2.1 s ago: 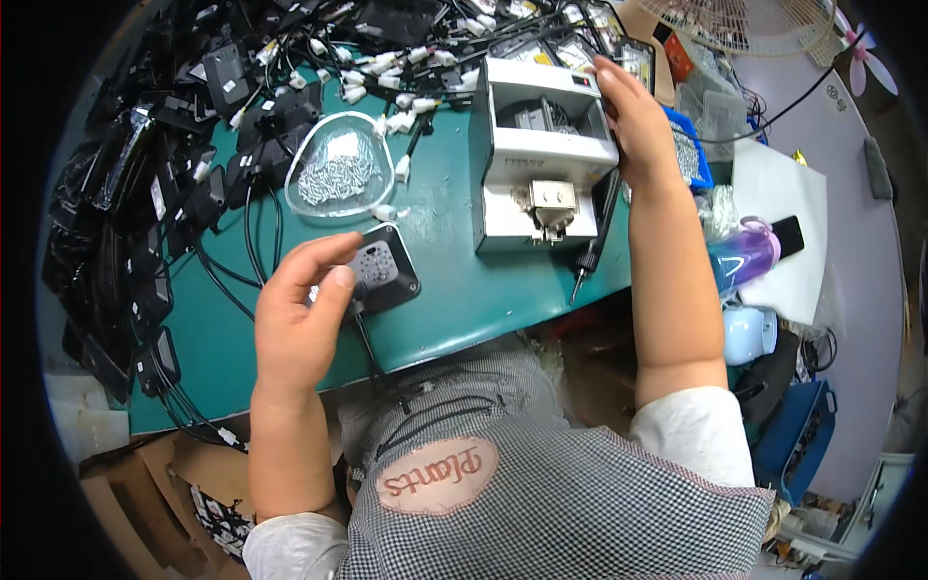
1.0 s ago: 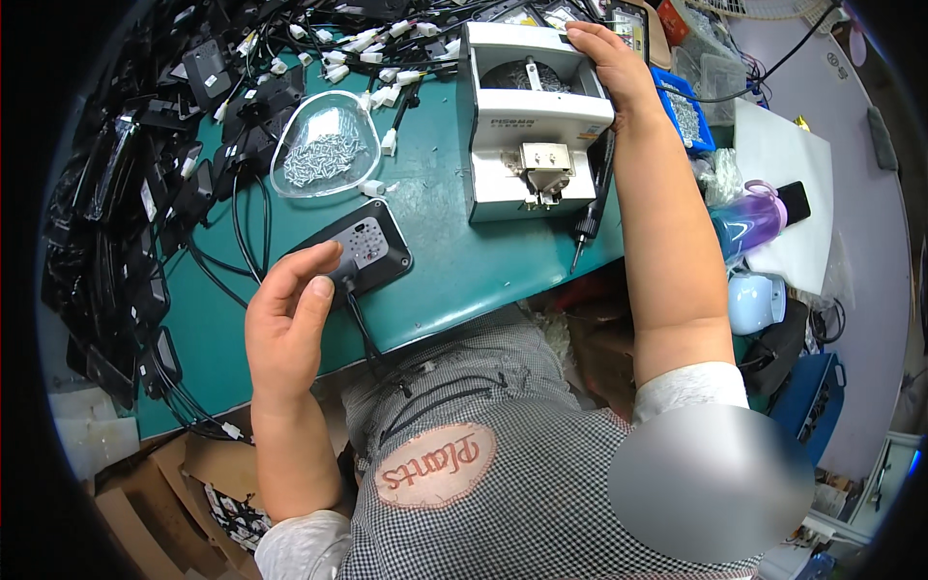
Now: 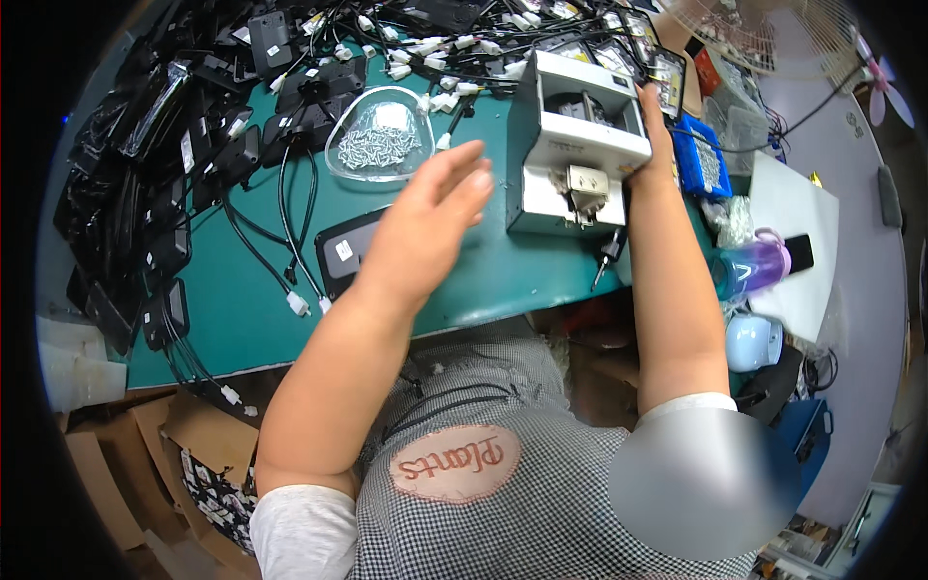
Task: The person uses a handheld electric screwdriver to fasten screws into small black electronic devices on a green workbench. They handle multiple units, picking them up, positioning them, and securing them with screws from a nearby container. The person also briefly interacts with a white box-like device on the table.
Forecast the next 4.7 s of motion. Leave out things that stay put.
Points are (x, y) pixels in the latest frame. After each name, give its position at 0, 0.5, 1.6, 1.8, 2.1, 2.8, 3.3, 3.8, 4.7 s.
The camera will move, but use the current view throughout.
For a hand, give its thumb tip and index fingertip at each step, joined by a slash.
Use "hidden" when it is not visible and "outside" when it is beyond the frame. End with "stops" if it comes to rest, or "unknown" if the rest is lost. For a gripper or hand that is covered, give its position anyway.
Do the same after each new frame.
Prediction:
white and grey screw feeder box: (577, 142) (598, 174) (492, 178) (493, 185) (489, 178) (496, 180) (494, 176) (489, 181) (502, 202)
left hand: (485, 171)/(478, 150) (534, 121)/(518, 123) (398, 158)/(432, 133) (398, 155)/(434, 129) (400, 151)/(439, 124) (402, 164)/(442, 141) (398, 165)/(440, 143) (394, 172)/(431, 143) (412, 189)/(451, 167)
right hand: (650, 87)/(615, 80) (666, 115)/(608, 107) (431, 23)/(448, 56) (431, 43)/(449, 68) (431, 28)/(449, 55) (435, 42)/(454, 68) (434, 18)/(443, 55) (432, 28)/(448, 55) (442, 49)/(460, 71)

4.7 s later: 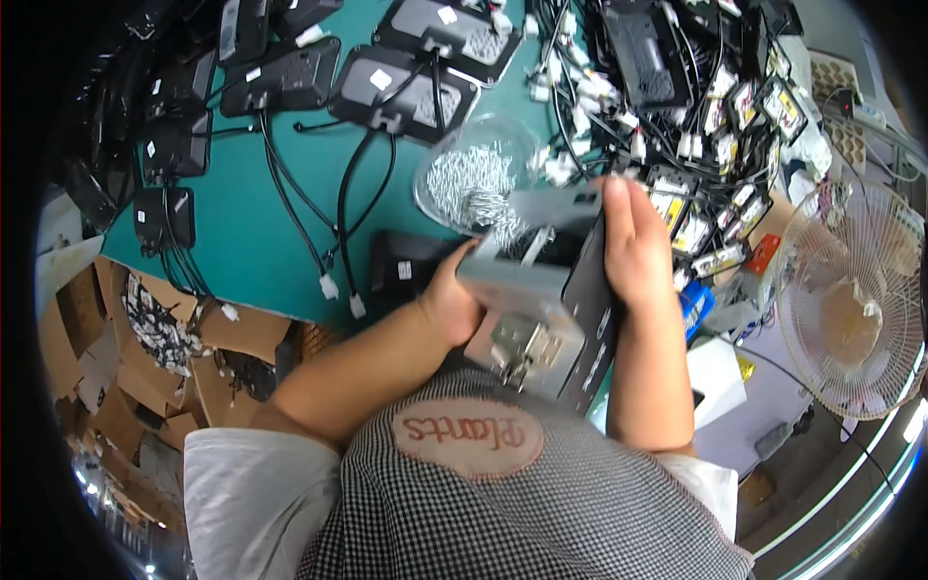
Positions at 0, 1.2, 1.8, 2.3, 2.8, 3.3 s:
white and grey screw feeder box: (542, 287) (554, 272) (540, 271) (584, 264) (622, 273) (605, 284)
left hand: (484, 234)/(527, 240) (463, 206)/(513, 210) (470, 218)/(509, 223) (521, 218)/(548, 201) (605, 248)/(606, 205) (604, 267)/(603, 221)
right hand: (610, 184)/(603, 187) (659, 160)/(620, 166) (627, 173)/(603, 175) (697, 214)/(651, 193) (691, 268)/(675, 249) (672, 282)/(658, 265)

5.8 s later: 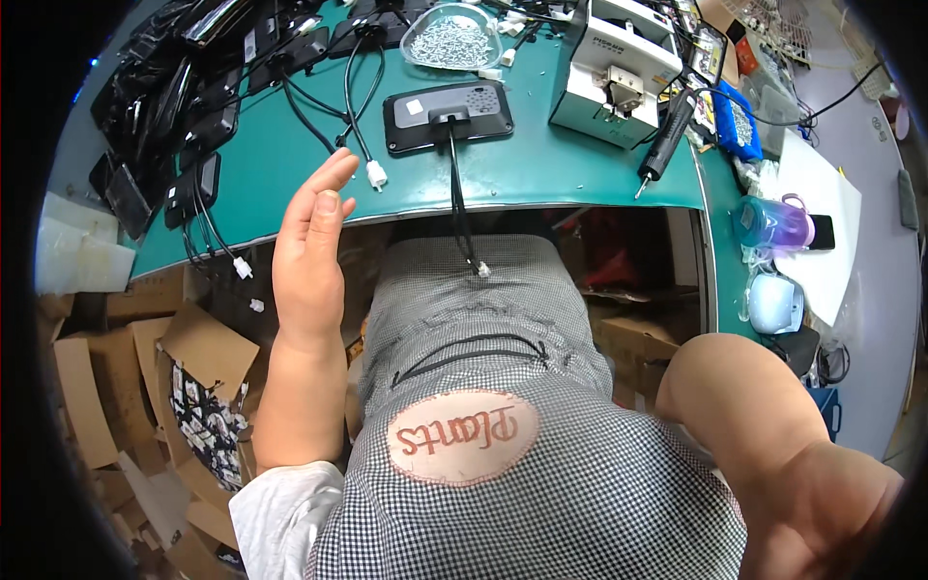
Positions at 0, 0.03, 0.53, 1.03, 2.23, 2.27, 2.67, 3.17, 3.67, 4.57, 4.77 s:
black electric screwdriver: (668, 135) (668, 135) (668, 135) (670, 153) (627, 8) (623, 4) (671, 33) (620, 5) (535, 3) (548, 22) (548, 26)
black electronic display unit with cable: (448, 116) (448, 116) (448, 116) (453, 117) (444, 139) stops
left hand: (321, 193)/(346, 160) (320, 196)/(344, 163) (377, 180)/(371, 148) (432, 164)/(450, 101) (461, 53)/(458, 35) (463, 53)/(463, 34) (463, 15)/(461, 24) (400, 30)/(411, 34) (438, 98)/(460, 117) (449, 136)/(426, 109) (456, 163)/(428, 125)

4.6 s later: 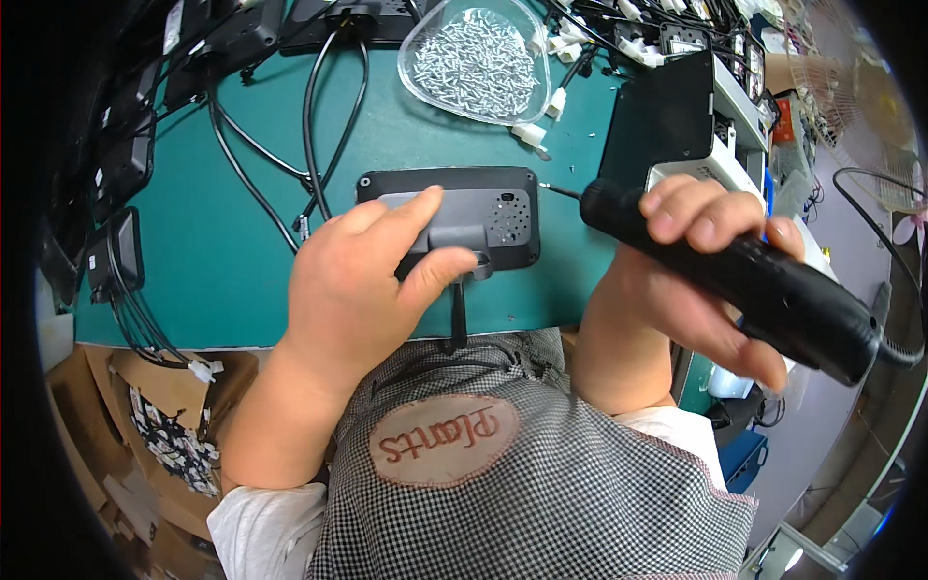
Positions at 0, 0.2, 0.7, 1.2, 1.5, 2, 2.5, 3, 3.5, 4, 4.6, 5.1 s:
black electric screwdriver: (729, 273) (714, 243) (698, 184) (672, 226) (601, 210) (629, 195) (616, 187) (518, 88) (458, 75) (416, 62) (724, 214) (800, 337)
black electronic display unit with cable: (450, 220) (447, 220) (447, 218) (445, 209) (445, 209) (445, 209) (445, 209) (442, 215) (440, 221) (419, 237) (425, 266) (461, 224)
left hand: (471, 265)/(432, 197) (472, 292)/(431, 213) (467, 293)/(432, 209) (295, 182)/(404, 165) (287, 191)/(407, 161) (389, 240)/(415, 226) (391, 250)/(422, 252) (421, 278)/(404, 223) (419, 279)/(408, 223) (409, 274)/(400, 226) (316, 217)/(351, 242) (427, 285)/(429, 220)
right hand: (765, 410)/(796, 227) (750, 367)/(756, 183) (740, 314)/(678, 113) (842, 335)/(784, 164) (794, 354)/(698, 90) (823, 325)/(736, 69) (836, 297)/(712, 43) (716, 240)/outside (648, 248)/(371, 24) (333, 272)/(292, 41) (811, 315)/(792, 58) (825, 422)/(845, 328)

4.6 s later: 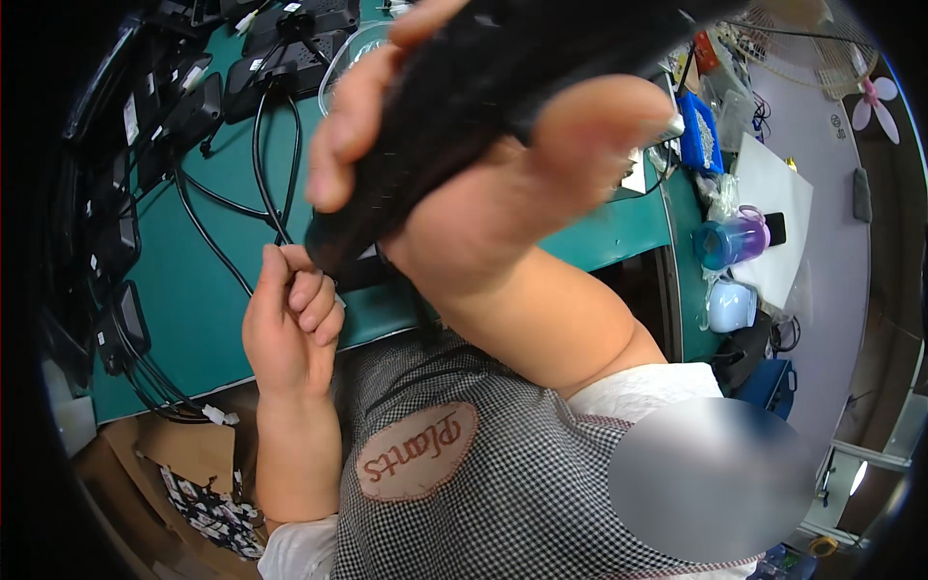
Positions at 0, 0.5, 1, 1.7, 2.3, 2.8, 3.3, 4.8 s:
black electric screwdriver: (486, 94) (760, 227) (736, 202) (735, 192) (737, 206) (720, 166) (735, 187) (614, 223)
black electronic display unit with cable: (365, 265) (395, 226) (401, 222) stops
left hand: (269, 247)/(299, 259) (381, 287)/(365, 229) (368, 276)/(368, 216) (361, 277)/(363, 219) (366, 278)/(366, 217) (372, 275)/(372, 217) (373, 274)/(370, 217) (371, 285)/(376, 219)
right hand: (680, 151)/outside (825, 307)/(803, 197) (794, 280)/(765, 161) (799, 286)/(761, 150) (804, 306)/(775, 166) (799, 266)/(733, 129) (802, 286)/(757, 145) (685, 313)/(575, 170)

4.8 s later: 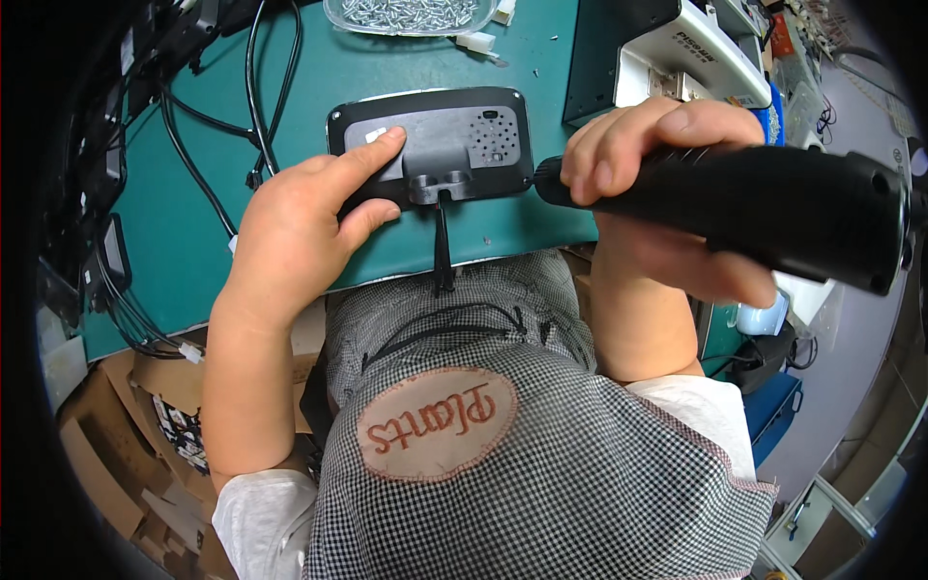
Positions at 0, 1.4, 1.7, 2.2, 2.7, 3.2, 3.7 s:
black electric screwdriver: (718, 196) (727, 213) (573, 200) (463, 237) (482, 219) (819, 279) (791, 250)
black electronic display unit with cable: (432, 145) (427, 147) (427, 134) (437, 122) (425, 121) (434, 153) (300, 268)
left hand: (381, 216)/(396, 137) (362, 217)/(384, 128) (353, 221)/(384, 128) (374, 217)/(395, 132) (363, 220)/(387, 131) (461, 280)/(415, 244) (275, 317)/(262, 321)
right hand: (766, 331)/(684, 113) (853, 379)/(850, 145) (758, 408)/outside (558, 469)/(319, 153) (555, 408)/(373, 141) (868, 407)/(905, 255) (848, 353)/(858, 229)

